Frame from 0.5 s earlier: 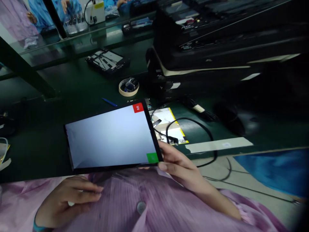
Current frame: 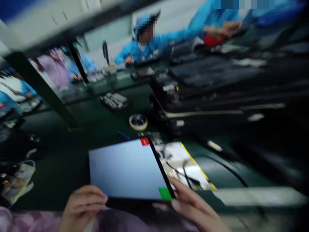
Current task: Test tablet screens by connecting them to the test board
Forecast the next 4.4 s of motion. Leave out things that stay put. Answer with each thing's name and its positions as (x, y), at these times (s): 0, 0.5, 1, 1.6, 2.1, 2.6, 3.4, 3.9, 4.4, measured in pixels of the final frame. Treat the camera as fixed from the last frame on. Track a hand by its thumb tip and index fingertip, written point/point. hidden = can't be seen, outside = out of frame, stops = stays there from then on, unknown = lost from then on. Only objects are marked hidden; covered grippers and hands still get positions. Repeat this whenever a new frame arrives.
black tablet screen assembly: (129, 171) (124, 165) (121, 165) (121, 168) (127, 167) (115, 164) (115, 165) (116, 166) (110, 166)
left hand: (100, 204)/(105, 203) (86, 165)/(87, 161) (86, 162)/(85, 158) (89, 162)/(87, 158) (95, 163)/(90, 158) (88, 162)/(86, 152) (87, 161)/(87, 154) (89, 161)/(90, 154) (89, 159)/(86, 152)
right hand: (170, 195)/(154, 173) (164, 185)/(149, 163) (165, 191)/(148, 166) (166, 192)/(149, 166) (170, 197)/(153, 170) (154, 182)/(145, 177) (150, 180)/(143, 173) (143, 197)/(123, 188) (205, 191)/(185, 177)

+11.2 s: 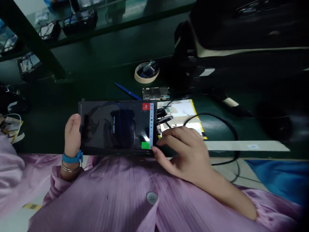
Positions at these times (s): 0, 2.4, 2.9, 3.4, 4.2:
black tablet screen assembly: (117, 126) hidden (112, 126) (113, 126) (110, 127)
right hand: (154, 144)/(160, 147) (170, 123)/(161, 123) (164, 132)/(160, 125) (162, 124)/(158, 128) (168, 128)/(164, 126)

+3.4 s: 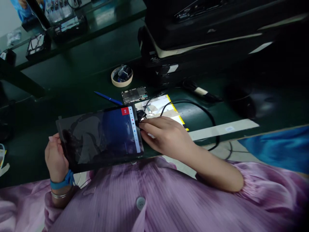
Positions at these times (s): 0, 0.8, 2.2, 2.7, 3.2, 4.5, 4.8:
black tablet screen assembly: (100, 137) (98, 139) (93, 141) (92, 140) (92, 139) (85, 153) (90, 144)
left hand: (50, 136)/(63, 132) (52, 136)/(65, 132) (56, 140)/(58, 135) unknown
right hand: (143, 128)/(141, 132) (148, 132)/(145, 129) (141, 121)/(143, 121) (146, 119)/(144, 122) (144, 121)/(140, 115) (131, 124)/(121, 122) (123, 115)/(111, 113)

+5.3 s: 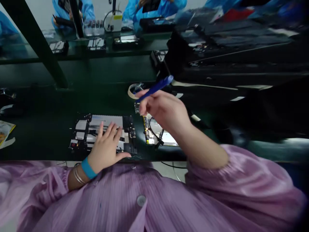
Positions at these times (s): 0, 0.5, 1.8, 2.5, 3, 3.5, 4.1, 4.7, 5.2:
black tablet screen assembly: (103, 134) (104, 135) (100, 85) (91, 62) (79, 63) stops
black tablet screen assembly: (160, 61) (160, 61) (160, 61) (160, 61) (150, 49) (140, 72) (113, 130) (105, 145) (95, 143)
blue pen: (154, 89) (160, 158) (192, 148) (122, 99) stops
left hand: (130, 155)/(122, 128) (125, 156)/(118, 128) (103, 97)/(104, 91) (106, 75)/(104, 71) (140, 53)/(137, 57) unknown
right hand: (140, 104)/(130, 102) (134, 149)/(135, 149) (156, 124)/(153, 126) (132, 91)/(134, 84) (144, 115)/(137, 101) (153, 131)/(143, 121) (139, 128)/(133, 121) (128, 150)/(134, 127) (115, 148)/(114, 130)

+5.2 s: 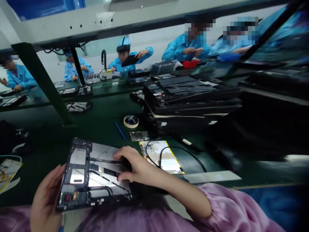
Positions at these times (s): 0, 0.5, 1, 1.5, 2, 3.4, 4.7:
black tablet screen assembly: (97, 175) (112, 170) (112, 168) (113, 158) stops
right hand: (117, 181)/(114, 161) (155, 163)/(142, 158) (143, 153)/(133, 154) (155, 147)/(151, 145) (155, 157)/(150, 155) (175, 147)/(160, 135) (161, 159)/(151, 155)

